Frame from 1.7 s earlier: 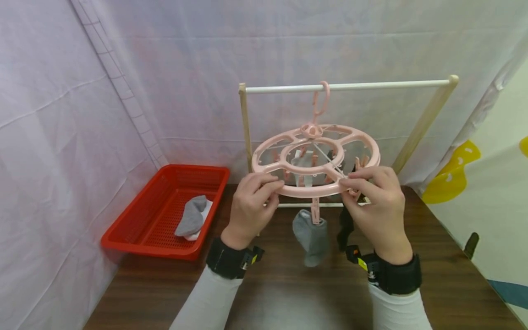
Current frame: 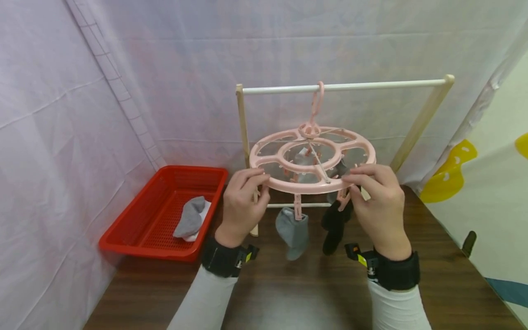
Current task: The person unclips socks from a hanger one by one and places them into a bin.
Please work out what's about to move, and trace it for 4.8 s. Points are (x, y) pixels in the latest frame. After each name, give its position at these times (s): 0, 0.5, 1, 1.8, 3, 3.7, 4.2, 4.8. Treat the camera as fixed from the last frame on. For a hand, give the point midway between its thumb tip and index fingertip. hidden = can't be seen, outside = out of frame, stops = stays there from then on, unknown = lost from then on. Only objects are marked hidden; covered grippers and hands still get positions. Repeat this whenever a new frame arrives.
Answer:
black sock: (334, 226) (320, 233) stops
left hand: (266, 180) (259, 195) (287, 215) (296, 229) stops
right hand: (342, 179) (340, 181) (340, 180) (339, 184) (303, 223) (300, 228) (291, 210) (289, 211)

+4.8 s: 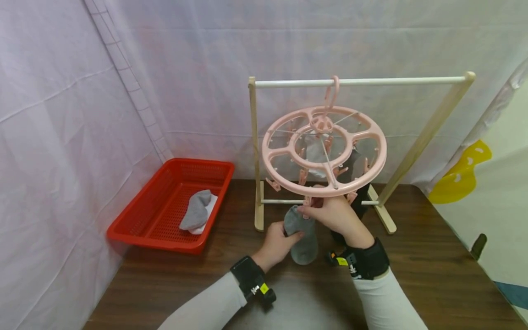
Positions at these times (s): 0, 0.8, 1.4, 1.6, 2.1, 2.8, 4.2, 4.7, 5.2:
gray sock: (301, 235) (302, 235) (302, 236) (302, 235) (302, 236) (297, 231) (253, 206) (226, 191) (196, 187)
left hand: (301, 229) (301, 230) (301, 230) (301, 230) (301, 231) (297, 228) (253, 205) (224, 192) (196, 185)
right hand: (298, 208) (299, 206) (299, 206) (299, 205) (299, 205) (300, 201) stops

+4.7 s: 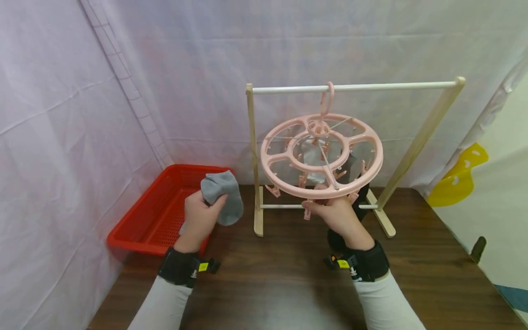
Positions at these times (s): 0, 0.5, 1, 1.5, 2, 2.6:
gray sock: (224, 195) (196, 191) (197, 207) (199, 212) (199, 218) (201, 218)
left hand: (223, 196) (195, 189) (198, 200) (199, 209) (194, 196) (201, 192)

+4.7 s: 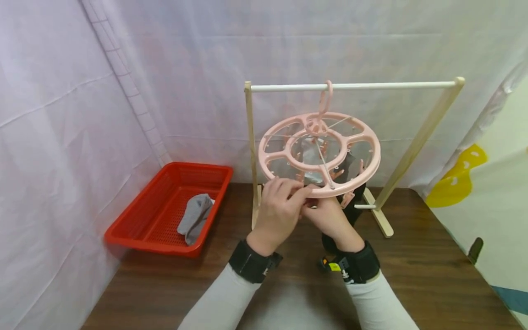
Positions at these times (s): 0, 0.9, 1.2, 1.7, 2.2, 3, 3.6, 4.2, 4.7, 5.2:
black sock: (329, 242) (330, 230) (333, 225) (329, 227) (328, 228) (318, 229) (312, 230) (307, 231) stops
left hand: (306, 191) (297, 187) (297, 187) (293, 185) (288, 183) (287, 181) (279, 179) (274, 176) (273, 183) (278, 197)
right hand: (296, 200) (319, 223) (342, 201) (350, 181) (346, 183) (337, 184) (350, 179) stops

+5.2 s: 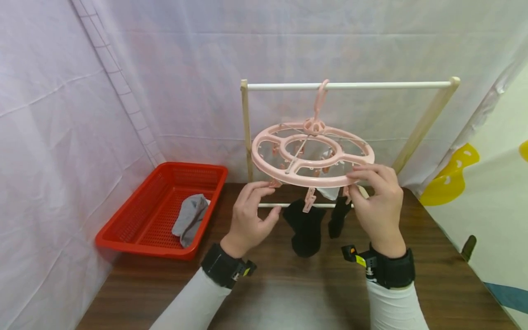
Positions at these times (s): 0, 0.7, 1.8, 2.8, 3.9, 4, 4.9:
black sock: (304, 227) (304, 227) (305, 232) (298, 229) (293, 226) stops
left hand: (274, 197) (276, 207) (300, 219) (293, 214) stops
right hand: (346, 177) (346, 177) (345, 178) (333, 194) (305, 212) (303, 209) (296, 200)

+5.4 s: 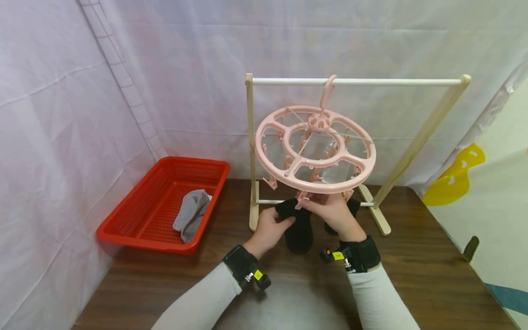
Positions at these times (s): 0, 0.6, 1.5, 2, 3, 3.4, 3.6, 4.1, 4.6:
black sock: (297, 225) (297, 225) (287, 227) (270, 225) (221, 203) (192, 191) (182, 189) (185, 200) (191, 207)
left hand: (292, 214) (292, 214) (283, 218) (268, 216) (217, 196) (187, 184) (177, 178) (183, 185) (192, 193)

